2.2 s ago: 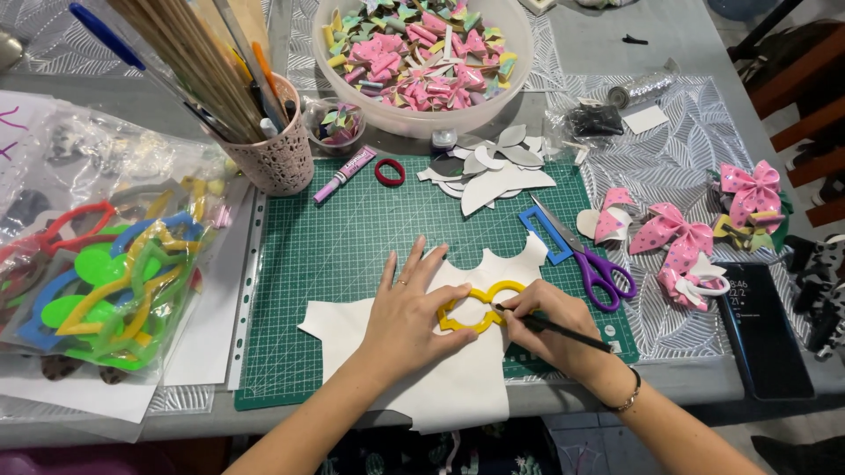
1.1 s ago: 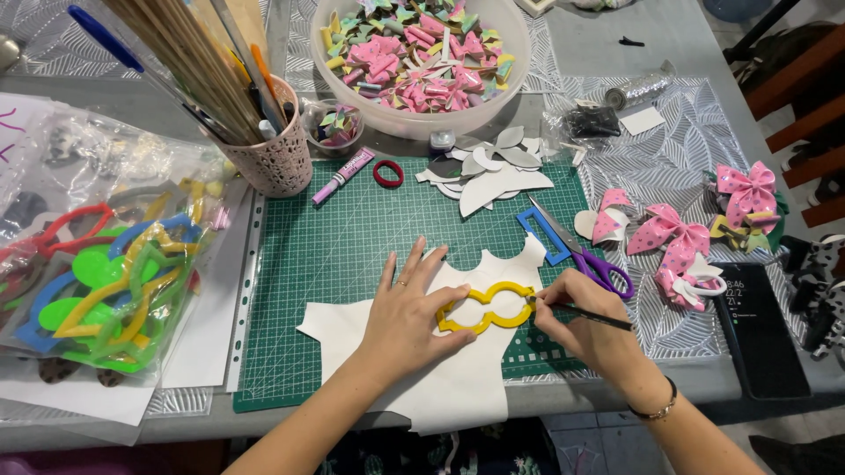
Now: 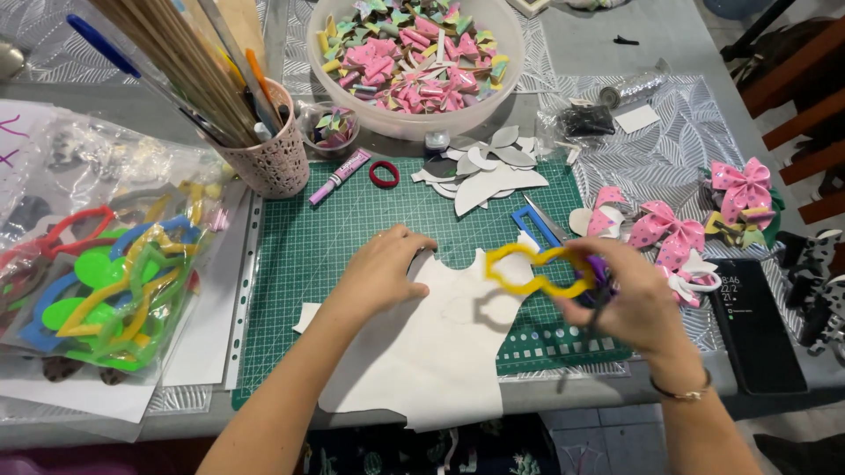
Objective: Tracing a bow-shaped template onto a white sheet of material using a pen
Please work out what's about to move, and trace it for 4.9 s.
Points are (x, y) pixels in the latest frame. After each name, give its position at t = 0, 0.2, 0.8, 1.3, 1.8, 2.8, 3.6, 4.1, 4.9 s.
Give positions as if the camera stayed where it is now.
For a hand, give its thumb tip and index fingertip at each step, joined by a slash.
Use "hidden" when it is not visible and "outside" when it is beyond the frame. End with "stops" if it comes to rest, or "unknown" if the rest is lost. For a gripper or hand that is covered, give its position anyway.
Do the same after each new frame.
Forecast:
yellow bow-shaped template: (539, 270) (580, 273) (510, 310) (455, 316) stops
black pencil: (597, 311) (634, 323) (569, 350) (513, 326) (514, 322) (530, 332) (536, 332) (530, 336) (530, 336)
left hand: (424, 293)/(431, 248) (419, 292)/(428, 260) (428, 264)/(422, 245) (442, 329)/(415, 278) (441, 344)/(420, 294) (439, 343)/(421, 301) (439, 342)/(422, 301) (436, 343)/(420, 303) (448, 341)/(443, 301)
right hand: (549, 299)/(565, 246) (593, 303)/(619, 258) (528, 340)/(543, 289) (476, 339)/(485, 289) (477, 338)/(484, 278) (493, 333)/(502, 289) (501, 331)/(506, 287) (493, 332)/(502, 290) (498, 328)/(489, 302)

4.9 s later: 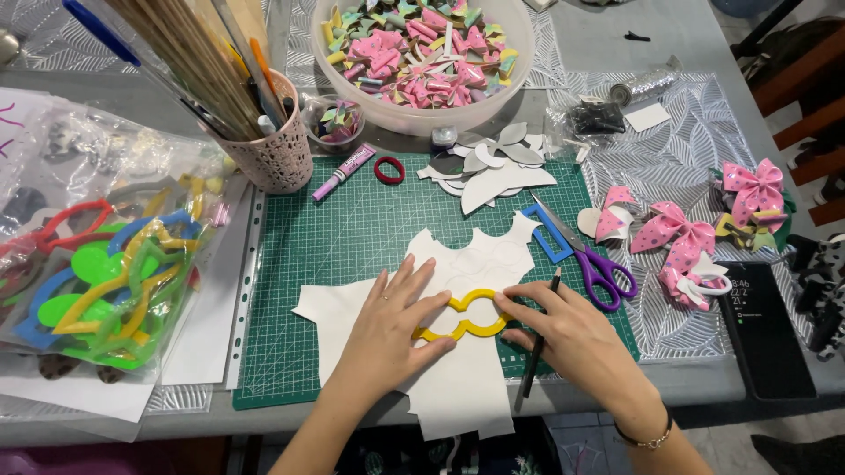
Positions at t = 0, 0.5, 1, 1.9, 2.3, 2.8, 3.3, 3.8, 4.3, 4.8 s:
yellow bow-shaped template: (463, 315) (458, 327) (453, 322) (428, 332) (427, 331) (455, 320) (460, 318) stops
black pencil: (539, 338) (506, 292) (480, 322) (481, 299) (484, 297) (485, 265) (496, 262) (511, 268) (524, 258) (525, 259)
right hand: (506, 330)/(497, 303) (466, 315)/(473, 303) (435, 321)/(450, 318) (436, 322)/(452, 316) (442, 320)/(457, 314) (453, 303)/(464, 296) (459, 302)/(471, 295) (487, 307)/(496, 302) (497, 293)/(505, 289) (497, 292)/(507, 286)

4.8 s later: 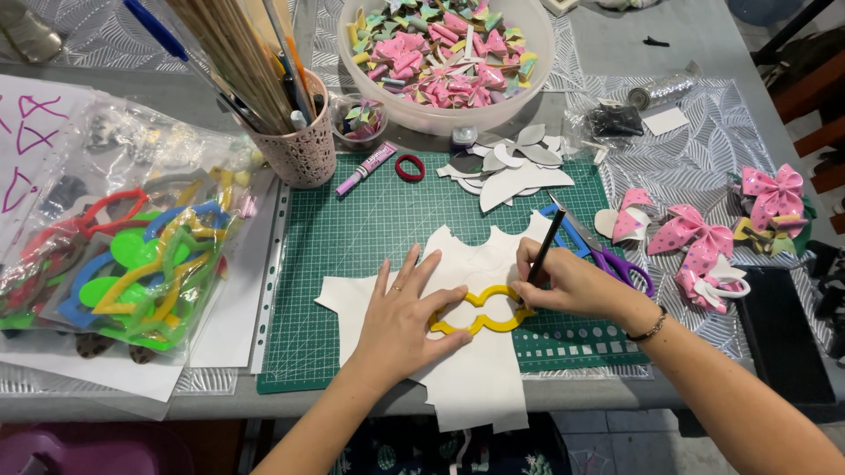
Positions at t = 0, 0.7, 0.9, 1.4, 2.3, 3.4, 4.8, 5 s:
yellow bow-shaped template: (477, 310) (478, 310) (474, 316) (445, 323) (474, 309) (478, 309) (479, 304) (532, 266)
black pencil: (541, 256) (542, 275) (529, 280) (506, 303) (526, 346) (546, 303) (535, 326) (587, 326)
left hand: (475, 337)/(464, 293) (473, 339)/(465, 293) (474, 339)/(466, 293) (467, 338)/(463, 294) (472, 338)/(466, 292) (475, 337)/(469, 292) (446, 291)/(428, 237) (438, 262)/(425, 224)
right hand: (513, 287)/(523, 282) (513, 298)/(518, 294) (482, 304)/(487, 292) (456, 315)/(470, 308) (479, 321)/(491, 323) (497, 301)/(510, 303) (493, 324)/(497, 279) (543, 294)/(564, 247)

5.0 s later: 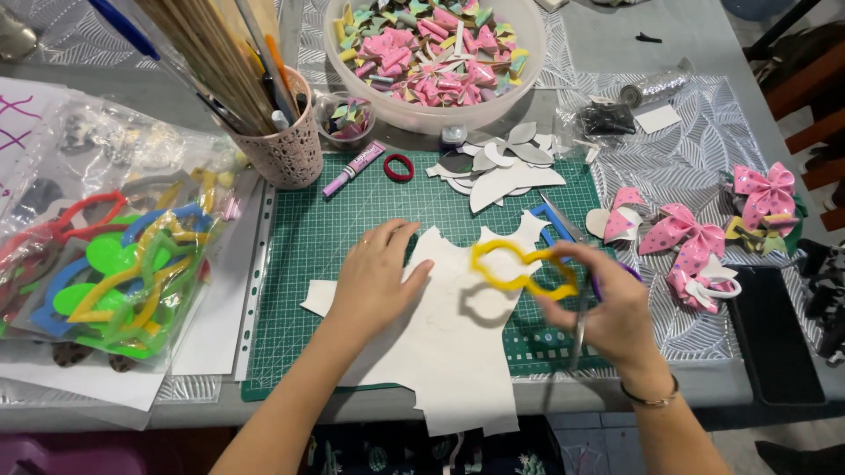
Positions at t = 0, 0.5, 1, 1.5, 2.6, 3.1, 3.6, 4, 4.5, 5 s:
yellow bow-shaped template: (524, 269) (582, 311) (460, 333) (451, 333) stops
black pencil: (580, 330) (631, 368) (520, 353) (527, 356) (532, 357) (533, 357) (534, 359) (536, 359) (565, 330) (540, 295)
left hand: (428, 265)/(416, 226) (446, 263)/(428, 258) (434, 269)/(415, 224) (437, 369)/(416, 311) (434, 352)/(413, 304) (435, 354)/(411, 304) (436, 359)/(414, 312) (438, 357)/(424, 311) stops
right hand: (535, 297)/(557, 249) (591, 341)/(618, 296) (479, 355)/(490, 296) (485, 358)/(502, 283) (498, 336)/(508, 294) (499, 334)/(508, 296) (499, 339)/(507, 299) (500, 337)/(504, 309) (523, 308)/(504, 303) (501, 305)/(504, 286)

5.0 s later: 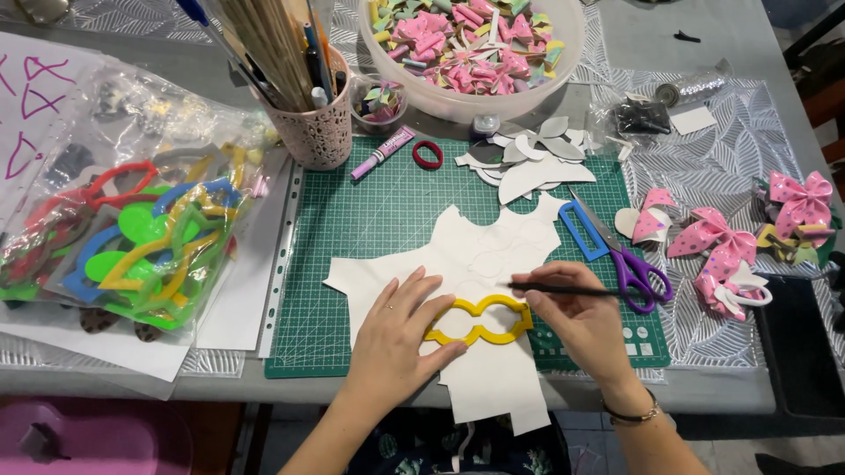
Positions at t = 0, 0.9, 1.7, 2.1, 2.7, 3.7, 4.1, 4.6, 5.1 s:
yellow bow-shaped template: (477, 321) (442, 330) (441, 330) (457, 324) (474, 323) (477, 321) (477, 321) (478, 321) (452, 333)
black pencil: (570, 290) (501, 308) (494, 312) (498, 303) (504, 272) (520, 276) (532, 263) (531, 275) (505, 294)
right hand: (530, 298)/(533, 279) (456, 322)/(462, 317) (451, 328)/(457, 325) (461, 329)/(468, 327) (471, 309)/(483, 307) (487, 318)/(503, 311) (508, 307)/(521, 298) (515, 314)/(523, 303) (464, 318)/(469, 305)

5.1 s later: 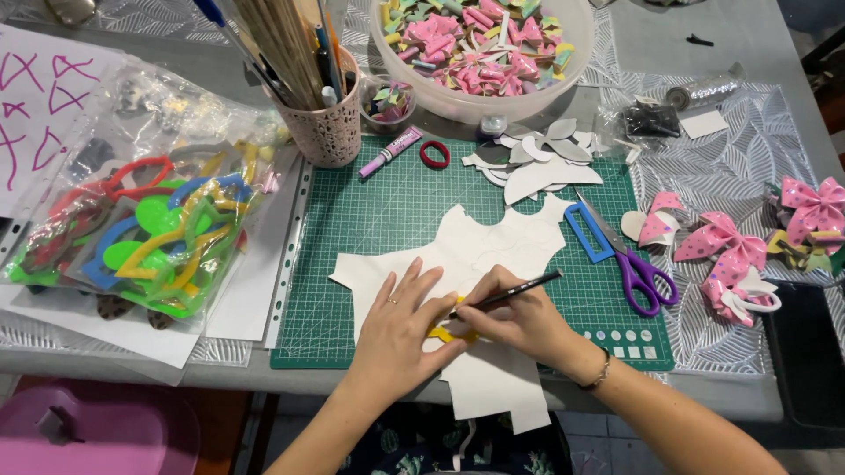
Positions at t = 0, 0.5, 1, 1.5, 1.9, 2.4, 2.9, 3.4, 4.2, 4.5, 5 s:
yellow bow-shaped template: (453, 330) (448, 329) (474, 320) stops
black pencil: (507, 293) (505, 309) (522, 341) (545, 329) (552, 302) (566, 319) (580, 307) (650, 277) (654, 282) (666, 282) (674, 286)
left hand: (465, 343)/(455, 300) (465, 341)/(455, 300) (468, 345)/(454, 304) (467, 344)/(454, 303) (468, 344)/(455, 303) (467, 344)/(453, 304) (467, 343)/(453, 302) (493, 181)/(468, 144) (512, 145)/(504, 118) (502, 132)/(512, 127) (513, 125)/(515, 129)
right hand: (466, 315)/(470, 302) (460, 321)/(464, 317) (480, 325)/(496, 332) (494, 319)/(507, 324) (501, 307)/(512, 312) (522, 314)/(541, 314) (533, 308)/(543, 308) (629, 287)/(616, 279) (647, 284)/(615, 284) (656, 285)/(627, 286) (666, 290)/(635, 291)

